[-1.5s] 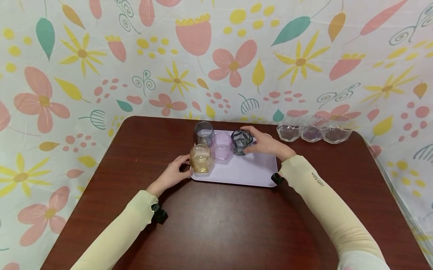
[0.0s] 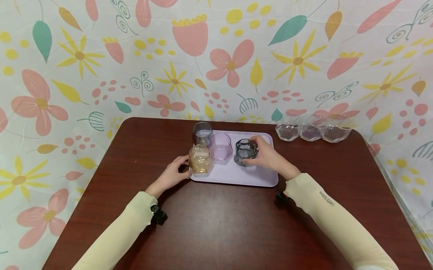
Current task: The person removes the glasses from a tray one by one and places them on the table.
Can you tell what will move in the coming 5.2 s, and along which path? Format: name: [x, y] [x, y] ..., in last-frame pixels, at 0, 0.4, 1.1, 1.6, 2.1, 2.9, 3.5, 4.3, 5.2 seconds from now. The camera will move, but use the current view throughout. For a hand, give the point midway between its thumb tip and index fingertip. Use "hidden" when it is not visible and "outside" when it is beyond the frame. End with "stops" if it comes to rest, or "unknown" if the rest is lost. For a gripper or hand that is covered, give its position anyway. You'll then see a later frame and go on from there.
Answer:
dark smoky faceted glass: [246, 151] [250, 157] [264, 160] [282, 158] [297, 151] [295, 146] stops
right hand: [254, 150] [257, 155] [273, 158] [293, 156] [306, 148] [304, 143] [304, 144] [304, 143] [294, 137]

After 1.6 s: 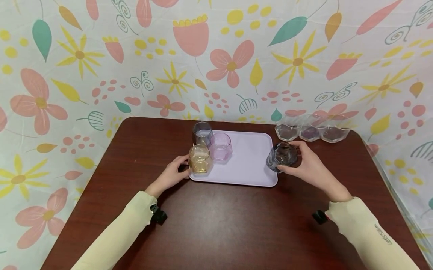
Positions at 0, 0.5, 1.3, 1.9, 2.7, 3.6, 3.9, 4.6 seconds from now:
dark smoky faceted glass: [282, 157] [296, 151] [294, 146] stops
right hand: [292, 156] [305, 148] [303, 143] [304, 145] [303, 144] [293, 137] [273, 138] [243, 143]

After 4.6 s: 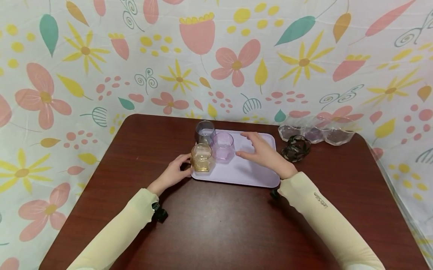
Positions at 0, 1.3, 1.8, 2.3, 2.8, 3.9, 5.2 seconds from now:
pink hexagonal glass: [224, 147] [225, 147] [232, 149] [244, 157] [264, 164] [309, 171] [330, 154]
right hand: [247, 143] [232, 145] [240, 148] [252, 155] [273, 163] [318, 171] [340, 153]

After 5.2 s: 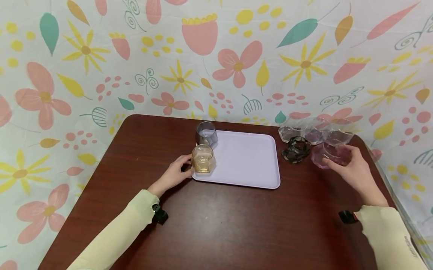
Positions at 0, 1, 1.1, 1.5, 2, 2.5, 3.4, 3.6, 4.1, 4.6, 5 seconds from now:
right hand: [340, 154] [334, 150] [334, 150] [335, 151] [341, 158] [341, 163] [298, 166] [286, 166] [256, 164] [231, 162] [216, 158]

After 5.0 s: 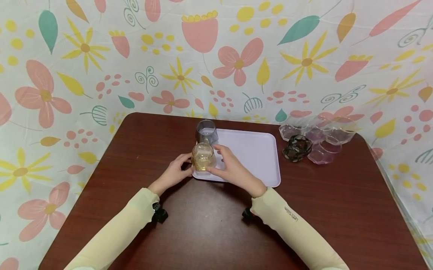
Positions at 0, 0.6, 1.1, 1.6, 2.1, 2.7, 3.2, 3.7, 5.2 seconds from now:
amber hexagonal glass: [204, 157] [203, 157] [210, 159] [224, 161] [239, 163] [260, 165] [282, 169] [309, 171] [366, 161]
right hand: [217, 157] [210, 154] [216, 155] [231, 157] [246, 160] [268, 163] [289, 167] [317, 169] [375, 156]

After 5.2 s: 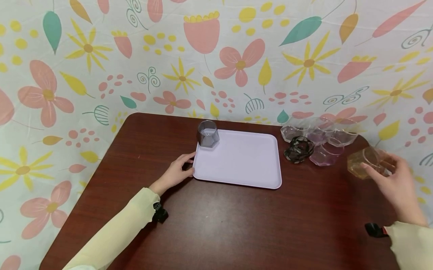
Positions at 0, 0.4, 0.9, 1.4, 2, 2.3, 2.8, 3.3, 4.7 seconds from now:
amber hexagonal glass: [369, 164] [362, 156] [355, 153] [355, 153] [354, 152] [354, 152] [355, 152] [356, 152] [351, 154]
right hand: [378, 158] [371, 154] [364, 152] [362, 151] [364, 150] [365, 150] [366, 151] [368, 150] [348, 146]

